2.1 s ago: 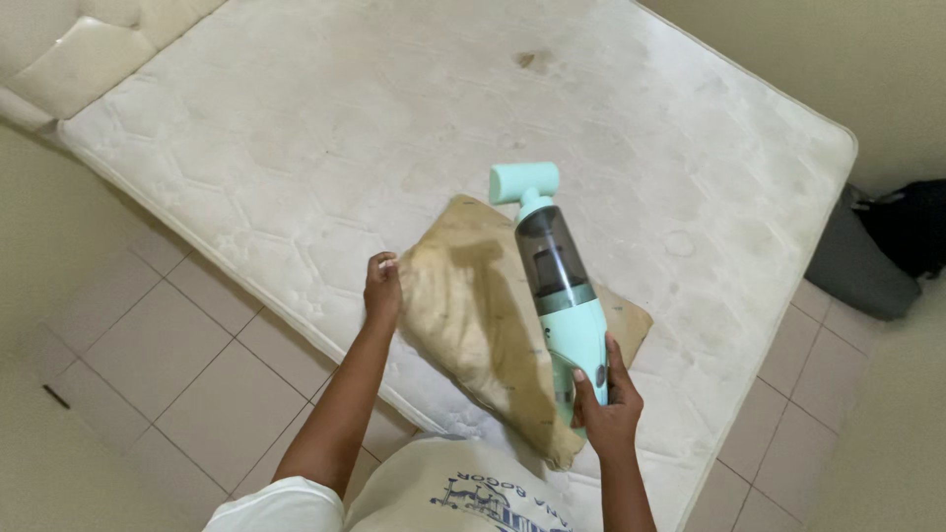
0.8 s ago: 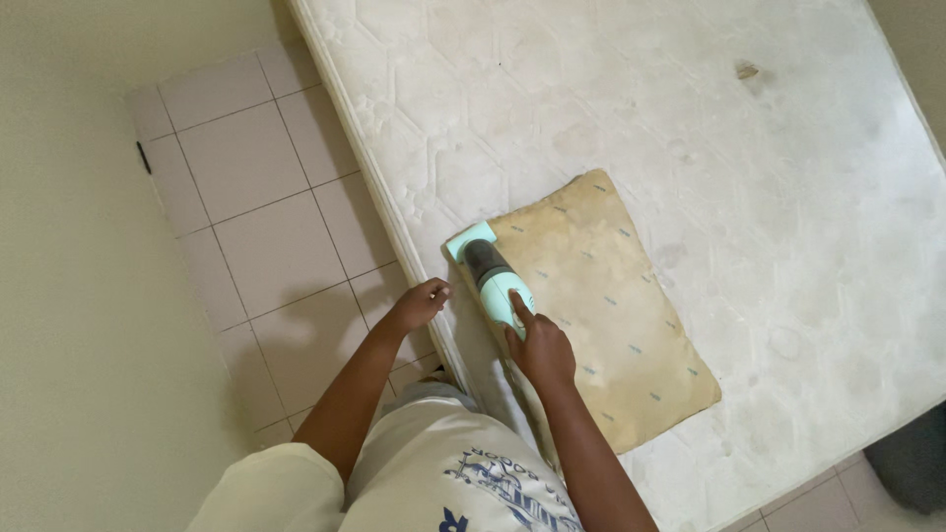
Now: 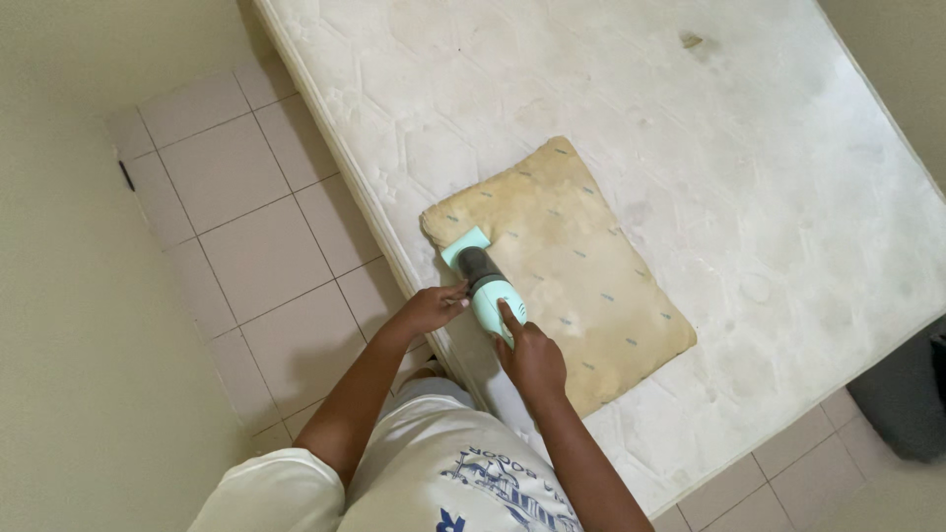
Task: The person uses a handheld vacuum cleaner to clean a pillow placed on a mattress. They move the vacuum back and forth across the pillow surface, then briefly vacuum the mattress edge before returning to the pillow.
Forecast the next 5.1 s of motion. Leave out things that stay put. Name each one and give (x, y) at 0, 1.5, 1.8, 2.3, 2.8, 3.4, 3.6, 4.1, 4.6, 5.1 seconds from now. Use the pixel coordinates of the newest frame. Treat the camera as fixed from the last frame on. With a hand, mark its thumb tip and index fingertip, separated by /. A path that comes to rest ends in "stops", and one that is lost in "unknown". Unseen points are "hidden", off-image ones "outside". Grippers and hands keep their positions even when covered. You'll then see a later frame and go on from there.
mint green handheld vacuum: (492, 293) (555, 457) (565, 495) outside (558, 521) (558, 503) (560, 498) (568, 487) (606, 462) (640, 428)
left hand: (467, 305)/(468, 281) (517, 450)/(514, 437) (523, 494)/(529, 457) outside/(536, 499) (533, 525)/(532, 489) (534, 510)/(546, 471) (533, 502)/(551, 470) (543, 492)/(565, 458) (545, 439)/(549, 437) (545, 412)/(548, 413)
right hand: (498, 342)/(501, 300) (552, 517)/(566, 481) outside/(575, 522) outside outside outside outside/(569, 530) (546, 524)/(573, 519) (586, 490)/(613, 487) (624, 450)/(655, 451)

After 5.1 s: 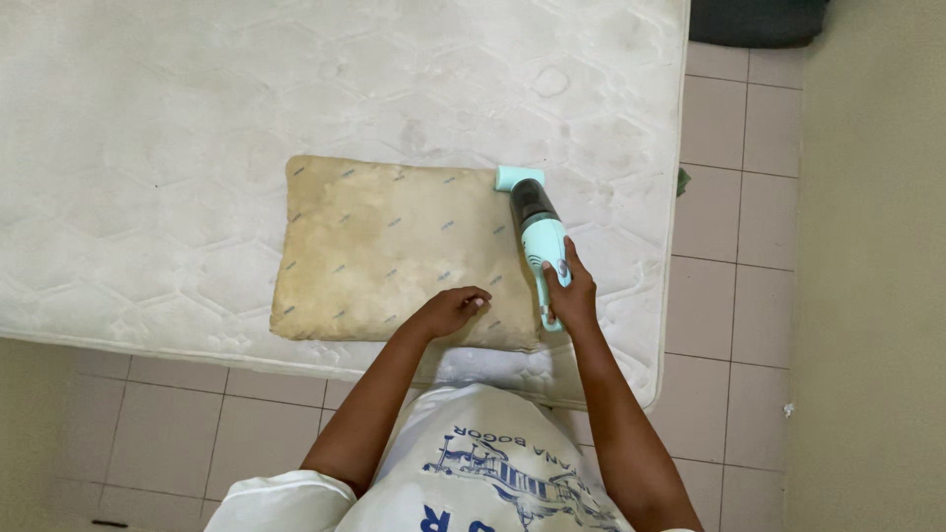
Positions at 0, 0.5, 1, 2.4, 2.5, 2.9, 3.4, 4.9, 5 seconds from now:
mint green handheld vacuum: (540, 236) (532, 262) (510, 322) (485, 357) (481, 347) (470, 303) (467, 258) (415, 357) (416, 362)
left hand: (481, 302)/(487, 298) (479, 301)/(487, 298) (457, 339)/(467, 333) (422, 396)/(435, 385) (418, 386)/(431, 376) (400, 339)/(412, 333) (392, 310)/(404, 307) (370, 405)/(401, 377) (372, 410)/(403, 380)
right hand: (545, 265)/(567, 237) (536, 294)/(561, 265) (511, 354)/(541, 320) (481, 396)/(510, 364) (477, 385)/(506, 355) (463, 340)/(496, 309) (460, 291)/(491, 263) (411, 406)/(456, 373) (405, 403)/(438, 394)

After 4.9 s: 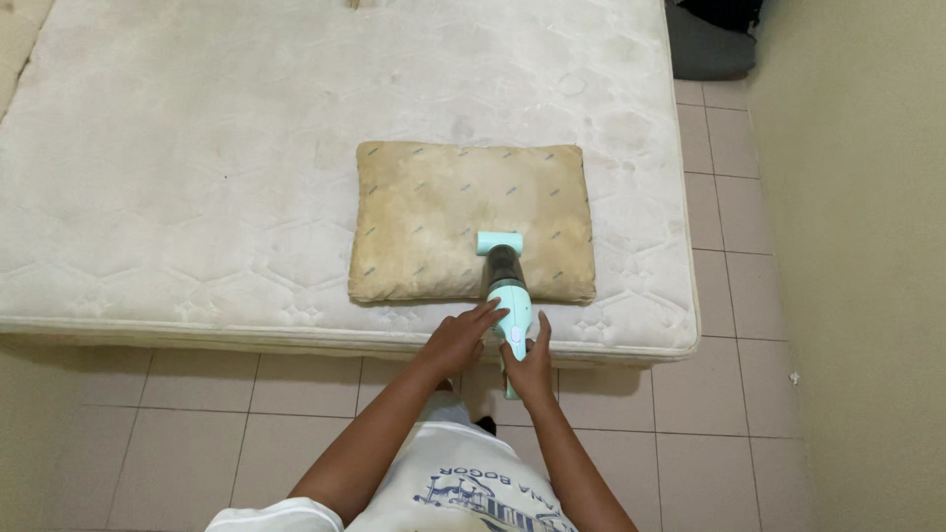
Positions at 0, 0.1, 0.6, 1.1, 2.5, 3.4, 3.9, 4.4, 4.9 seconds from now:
mint green handheld vacuum: (508, 300) (508, 306) (515, 308) (503, 272) (471, 213) (477, 266) (472, 309) (468, 300) (458, 266)
left hand: (474, 347)/(504, 311) (475, 354)/(504, 316) (484, 362)/(517, 322) (475, 327)/(502, 284) (444, 259)/(467, 213) (446, 308)/(472, 266) (432, 356)/(467, 313) (429, 349)/(463, 305) (425, 316)/(453, 269)
right hand: (507, 347)/(540, 317) (502, 345)/(524, 341) (520, 339)/(512, 348) (508, 303)/(499, 318) (478, 233)/(470, 258) (487, 281)/(476, 307) (480, 329)/(471, 350) (474, 321)/(464, 341) (465, 289)/(457, 309)

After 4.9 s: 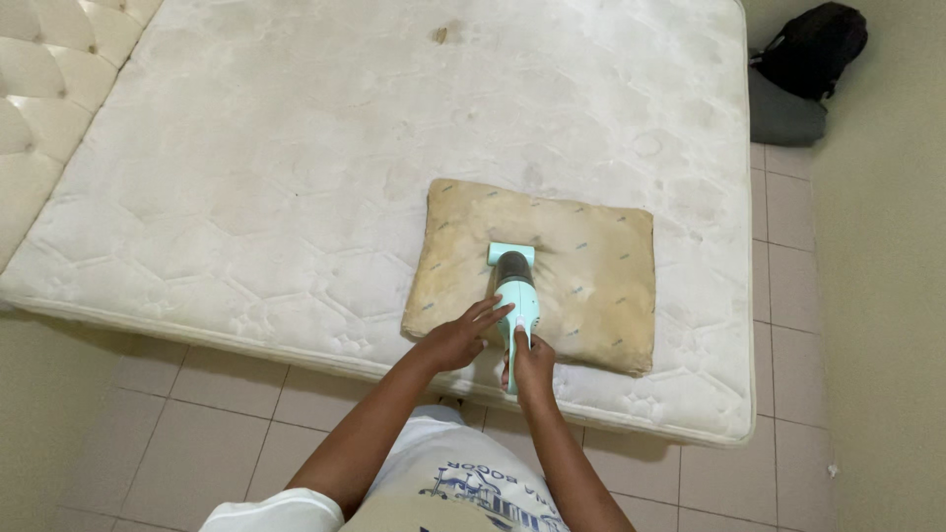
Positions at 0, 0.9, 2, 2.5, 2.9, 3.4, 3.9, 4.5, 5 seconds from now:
mint green handheld vacuum: (516, 301) (509, 250) (507, 291) (493, 338) (490, 341) (479, 312) (474, 267) (471, 234) (457, 229)
left hand: (476, 347)/(513, 305) (475, 291)/(506, 249) (467, 332)/(502, 293) (450, 393)/(486, 347) (449, 394)/(485, 352) (434, 353)/(473, 318) (429, 310)/(465, 275) (436, 274)/(463, 237) (416, 269)/(444, 232)
right hand: (519, 326)/(507, 344) (516, 269)/(501, 287) (511, 312)/(497, 333) (496, 363)/(487, 383) (494, 367)/(484, 388) (482, 336)/(471, 356) (473, 293)/(461, 318) (470, 256)/(459, 278) (452, 250)/(445, 276)

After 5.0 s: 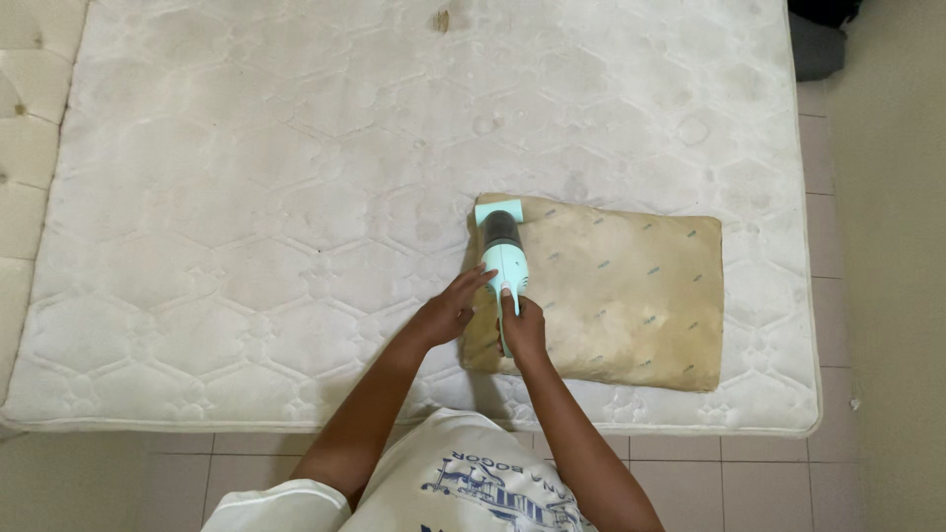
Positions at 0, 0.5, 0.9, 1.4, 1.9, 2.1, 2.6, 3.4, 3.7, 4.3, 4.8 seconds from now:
mint green handheld vacuum: (506, 263) (515, 309) (519, 357) (502, 400) (501, 471) (521, 492) (599, 454) (643, 408) (641, 404) (639, 409) (637, 417)
stained beige pillow: (596, 293) (596, 293) (596, 293) (596, 293) (596, 293) (596, 293) (596, 293) (596, 293) (596, 293) (583, 328) (547, 357)
left hand: (467, 313)/(494, 272) (472, 351)/(501, 318) (472, 399)/(506, 370) (448, 439)/(488, 417) (434, 464)/(468, 449) (441, 465)/(471, 457) (504, 421)/(524, 415) (557, 357)/(565, 318) (556, 360)/(563, 318) (551, 330)/(560, 324) (526, 342)/(540, 333)
right hand: (505, 287)/(499, 315) (512, 334)/(506, 354) (515, 385)/(509, 402) (497, 430)/(491, 446) (477, 525)/outside outside (564, 522)/(563, 521) (626, 478)/(624, 475) (628, 474)/(624, 472) (625, 481)/(620, 475) (618, 494)/(612, 490)

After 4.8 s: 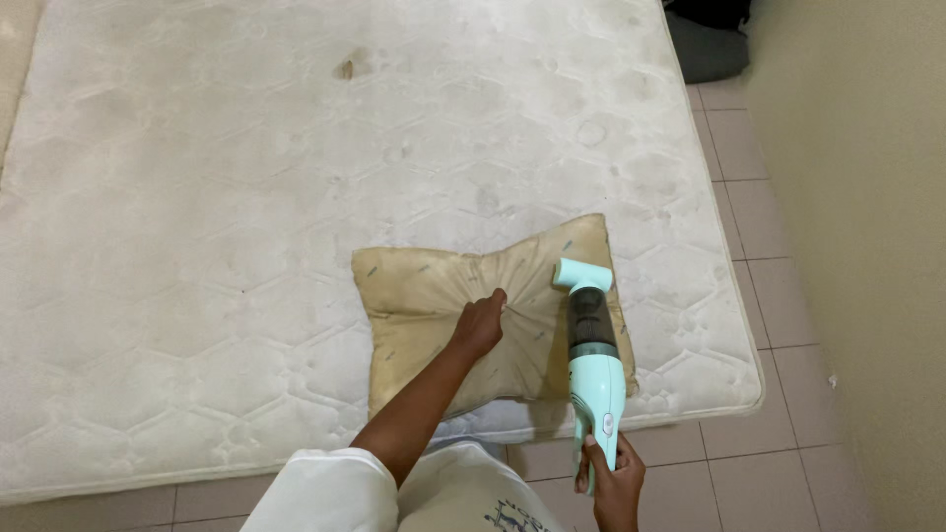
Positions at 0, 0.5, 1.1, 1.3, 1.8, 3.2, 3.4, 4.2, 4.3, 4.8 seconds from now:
mint green handheld vacuum: (594, 362) (547, 368) (416, 365) (354, 354) (297, 335) (152, 393) (139, 422) (95, 443) (103, 443) (96, 477)
stained beige pillow: (494, 313) (377, 372) (209, 433) (146, 433) (162, 352) (305, 297) stops
left hand: (489, 318)/(500, 307) (412, 337)/(416, 327) (267, 353)/(267, 344) (220, 344)/(216, 337) (248, 312)/(250, 306) (161, 480)/(163, 469) (168, 499)/(174, 471) (117, 483)/(122, 482) (120, 486)/(121, 483) (120, 530)/outside
right hand: (587, 437)/(583, 436) (549, 454)/(546, 451) (444, 453)/(443, 443) (385, 444)/(387, 433) (299, 430)/(309, 420) (214, 427)/(195, 445) (193, 446)/(184, 469) (121, 477)/(127, 483) (120, 483)/(126, 481) (215, 442)/(223, 449)

